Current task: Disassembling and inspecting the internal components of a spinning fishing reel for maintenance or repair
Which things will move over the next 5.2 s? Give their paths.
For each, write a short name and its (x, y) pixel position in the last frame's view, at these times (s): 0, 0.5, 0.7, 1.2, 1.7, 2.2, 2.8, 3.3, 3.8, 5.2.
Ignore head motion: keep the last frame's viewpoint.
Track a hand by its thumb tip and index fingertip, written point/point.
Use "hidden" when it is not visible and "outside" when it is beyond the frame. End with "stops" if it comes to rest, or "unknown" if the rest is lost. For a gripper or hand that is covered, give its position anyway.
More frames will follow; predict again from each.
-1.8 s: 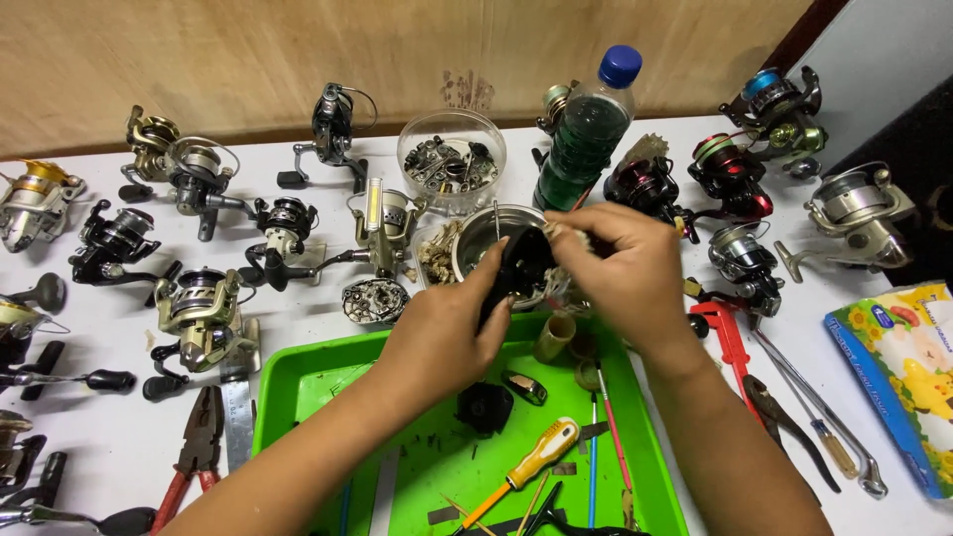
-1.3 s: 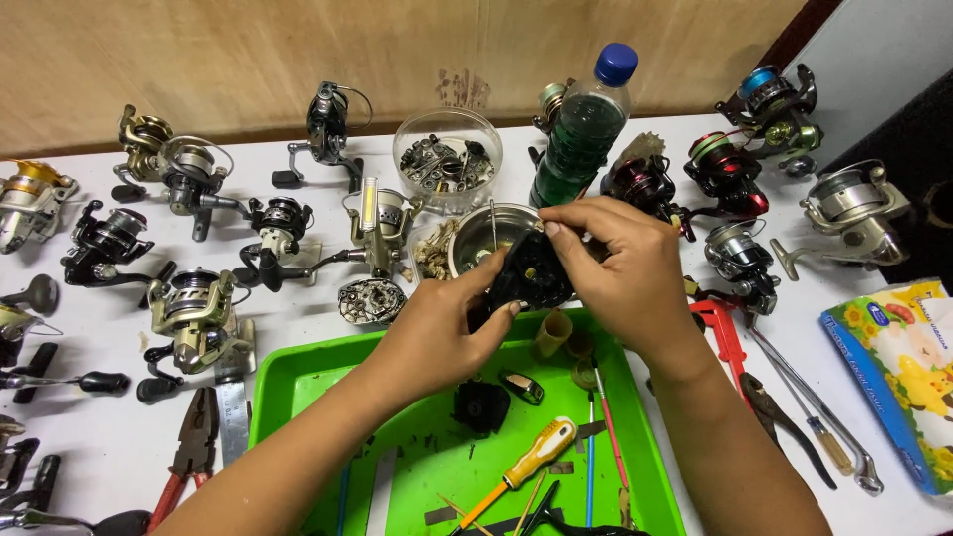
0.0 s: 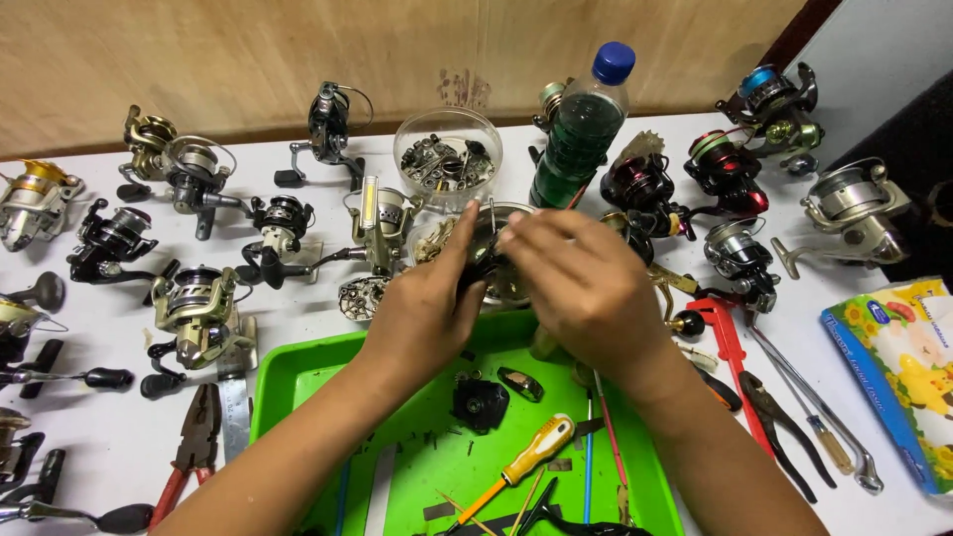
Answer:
black reel body housing: (485, 256) (482, 255) (496, 250) (483, 266) (484, 243) (484, 252) (500, 249) (498, 242) (514, 263) (521, 270)
dirty beige rag: (517, 227) (516, 219) (516, 216) (499, 257) (548, 278) (490, 321) (502, 310) (509, 309) (559, 296) (542, 320)
left hand: (475, 290)/(474, 207) (480, 291)/(474, 205) (478, 287)/(474, 205) (474, 292)/(485, 244) (456, 277)/(473, 241) (457, 264)/(468, 240) (464, 273)/(475, 256) (462, 271)/(471, 257) (457, 252)/(479, 242) (468, 254)/(489, 244)
right hand: (510, 249)/(502, 245) (517, 246)/(498, 240) (541, 232)/(519, 217) (508, 269)/(496, 264) (559, 243)/(547, 229) (503, 294)/(491, 258) (525, 257)/(513, 266) (531, 246)/(529, 254) (569, 247)/(554, 238) (557, 255)/(544, 247)

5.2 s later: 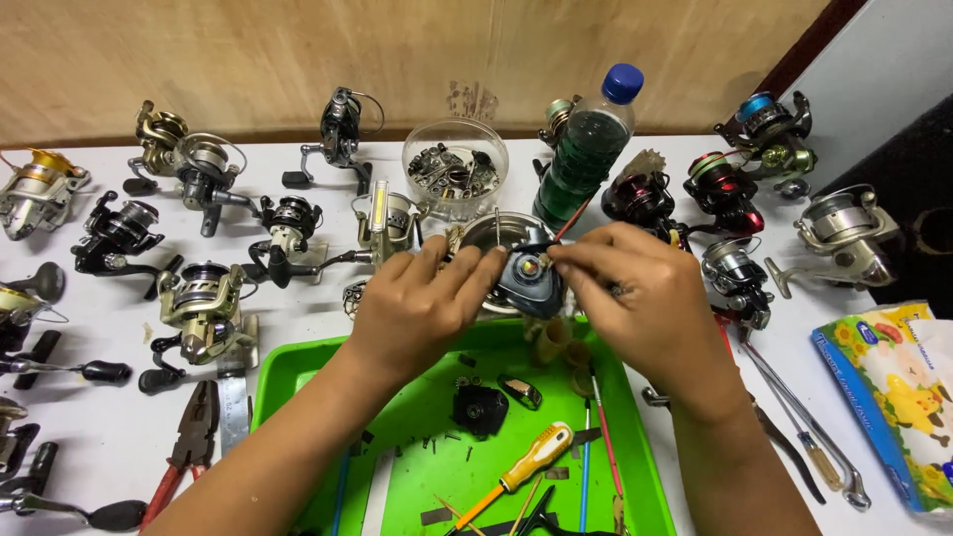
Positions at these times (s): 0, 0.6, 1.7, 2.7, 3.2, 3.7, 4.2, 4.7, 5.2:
black reel body housing: (529, 278) (525, 281) (527, 271) (508, 266) (510, 247) (517, 241) (534, 245) (531, 263) (529, 281)
dirty beige rag: (548, 328) (542, 333) hidden (522, 256) (510, 282) (499, 307) (495, 327) (508, 355) (513, 371)
left hand: (478, 261)/(498, 252) (487, 255)/(493, 248) (477, 257)/(492, 261) (474, 259)/(479, 267) (464, 257)/(483, 254) (484, 265)/(500, 251) (480, 257)/(515, 255) (515, 279)/(526, 297) (495, 283)/(514, 308)
right hand: (564, 265)/(552, 257) (555, 273)/(545, 269) (559, 254)/(559, 262) (521, 260)/(528, 249) (502, 290)/(497, 289) (513, 273)/(498, 273) (503, 279)/(489, 273) (502, 287)/(479, 286) (514, 307)/(488, 304)

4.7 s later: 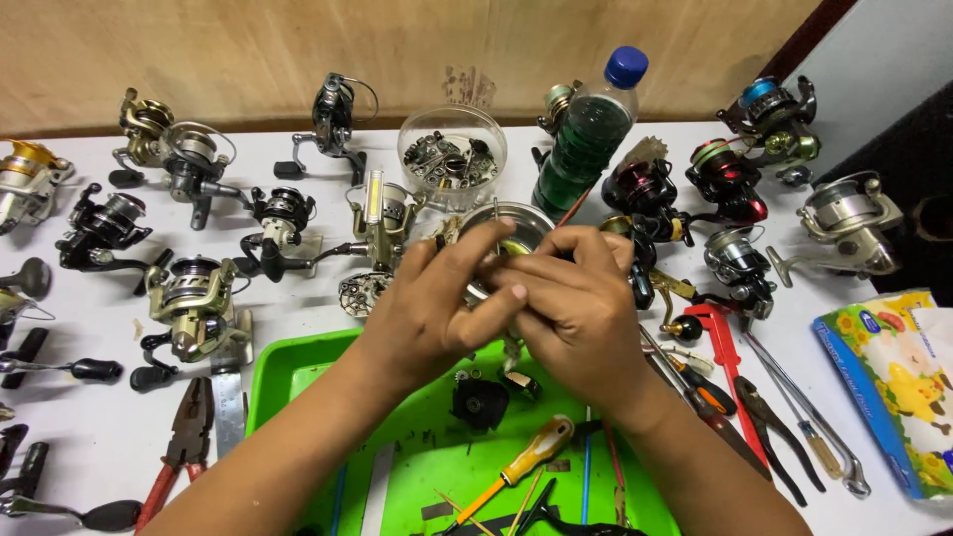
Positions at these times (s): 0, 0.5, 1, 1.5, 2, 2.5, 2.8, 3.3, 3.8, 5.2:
black reel body housing: (534, 256) (531, 274) (529, 292) (513, 269) (499, 243) (503, 242) (508, 249) (497, 238) (493, 228) (473, 375)
dirty beige rag: (511, 351) (514, 367) (535, 356) (552, 327) (523, 309) (516, 310) (545, 315) (539, 319) (551, 338) (528, 454)
left hand: (516, 272)/(529, 292) (496, 276)/(516, 303) (513, 308)/(500, 219) (519, 294)/(457, 271) (508, 284)/(447, 260) (500, 285)/(457, 246) (500, 283)/(463, 247) (489, 276)/(457, 243) (485, 263)/(457, 241) (441, 404)/(437, 382)
right hand: (504, 281)/(480, 280) (516, 301)/(489, 298) (549, 311)/(545, 293) (541, 274)/(530, 252) (536, 270)/(525, 259) (527, 286)/(520, 274) (549, 241)/(531, 238) (544, 251)/(525, 250) (535, 268)/(521, 263) (477, 346)/(459, 330)

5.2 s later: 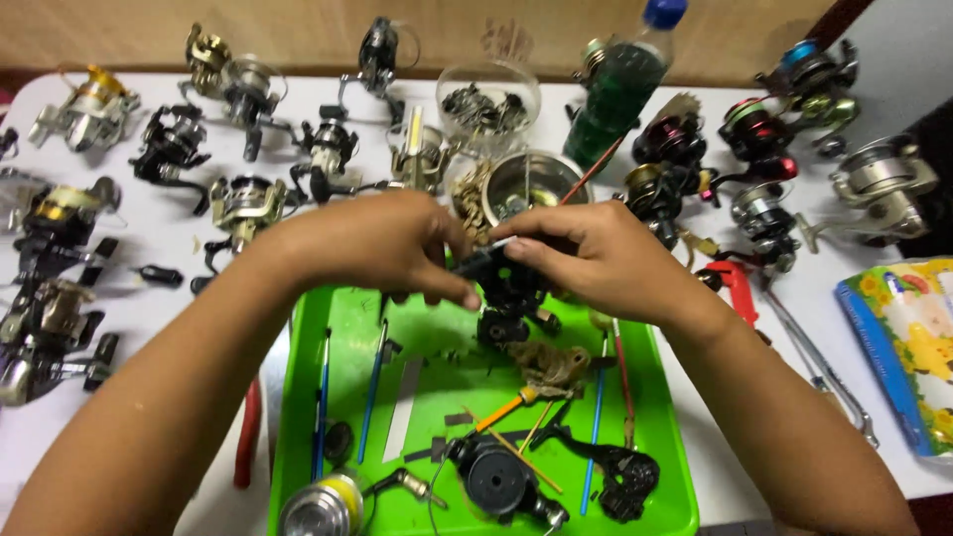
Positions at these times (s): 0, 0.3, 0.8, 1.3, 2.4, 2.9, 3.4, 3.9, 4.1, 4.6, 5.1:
black reel body housing: (503, 278) (494, 268) (482, 270) (461, 250) (425, 231) (437, 241) (447, 249) (443, 255) (415, 278) (372, 294) (335, 286)
dirty beige rag: (549, 366) (549, 366) (549, 366) (531, 361) (552, 430) (561, 417) stops
left hand: (472, 301)/(467, 290) (346, 137)/(357, 216) (442, 235)/(459, 177) (439, 209)/(458, 206) (397, 193)/(414, 202) (412, 205)/(424, 212) (421, 213)/(433, 225) (427, 226)/(380, 264) (363, 267)/(324, 305) (246, 263)/(253, 231) (242, 266)/(256, 245)
right hand: (509, 247)/(493, 235) (502, 242)/(488, 234) (493, 240)/(486, 212) (524, 358)/(534, 325) (543, 399)/(491, 369) (576, 195)/(573, 181) (479, 258)/(462, 195) (443, 276)/(427, 224) (426, 299)/(414, 265) (373, 328)/(389, 297) (335, 344)/(344, 306)

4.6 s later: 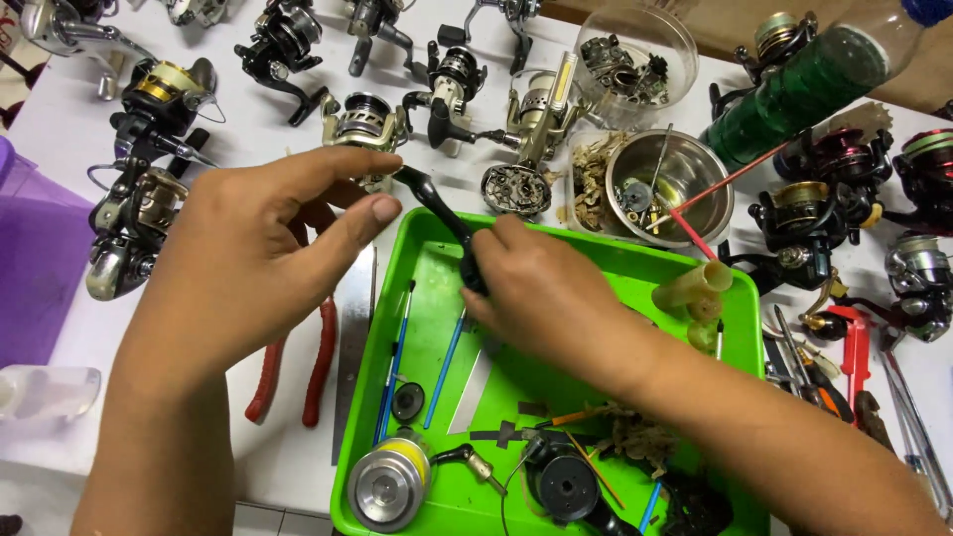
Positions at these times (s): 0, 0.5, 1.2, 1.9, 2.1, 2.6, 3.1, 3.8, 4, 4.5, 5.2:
black reel body housing: (468, 256) (424, 236) (469, 280) stops
short pink-red paintbrush with dark bristles: (691, 235) (691, 235) (691, 235) (689, 234) (718, 204) (730, 191) (784, 153) (698, 184) (713, 175) (800, 158) (792, 151)
thin metal reel shaft: (658, 165) (658, 165) (658, 165) (658, 151) (658, 148) (658, 139) (662, 150) (670, 170) (668, 171) (663, 176) (662, 176)
left hand: (388, 210)/(395, 171) (377, 210)/(391, 188) (633, 181)/(646, 171) (658, 181)/(655, 183) (657, 191)/(656, 190) (667, 214)/(657, 202) (684, 184)/(691, 172) (680, 150)/(685, 142) (678, 146)/(681, 135) (668, 162)/(682, 144) (659, 170)/(678, 141)
right hand: (466, 294)/(492, 266) (414, 297)/(434, 261) (745, 199)/(745, 175) (697, 234)/(687, 226) (716, 213)/(716, 208) (725, 202)/(727, 190) (766, 156)/(763, 145) (691, 200)/(699, 184) (703, 185)/(711, 175) (787, 151)/(792, 146) (776, 143)/(783, 141)

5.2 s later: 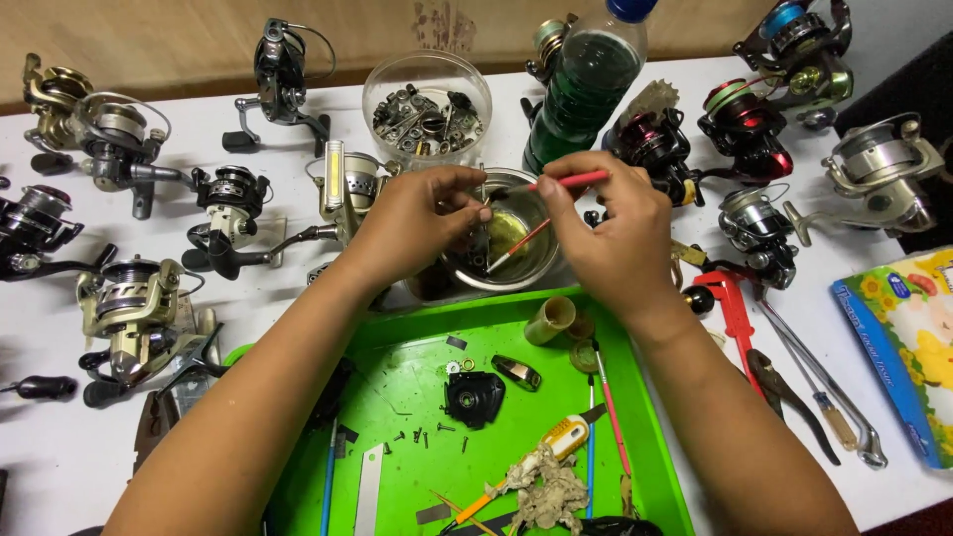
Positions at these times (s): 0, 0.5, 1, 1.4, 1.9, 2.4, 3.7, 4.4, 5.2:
short pink-red paintbrush with dark bristles: (563, 182) (563, 185) (554, 165) (531, 189) (572, 140) (559, 147) (521, 208) (555, 161) (554, 163)
left hand: (478, 217)/(488, 181) (475, 214)/(485, 186) (484, 207)/(494, 186) (484, 207)/(488, 187) (489, 196)/(493, 180) (481, 199)/(485, 184) (467, 184)/(472, 174) stops
right hand: (547, 178)/(551, 175) (548, 182)/(550, 178) (546, 178)/(539, 168) (532, 199)/(521, 189) (554, 144)/(562, 136) (544, 153)/(551, 150) (525, 216)/(518, 213) (543, 168)/(537, 168) (549, 167)/(544, 167)

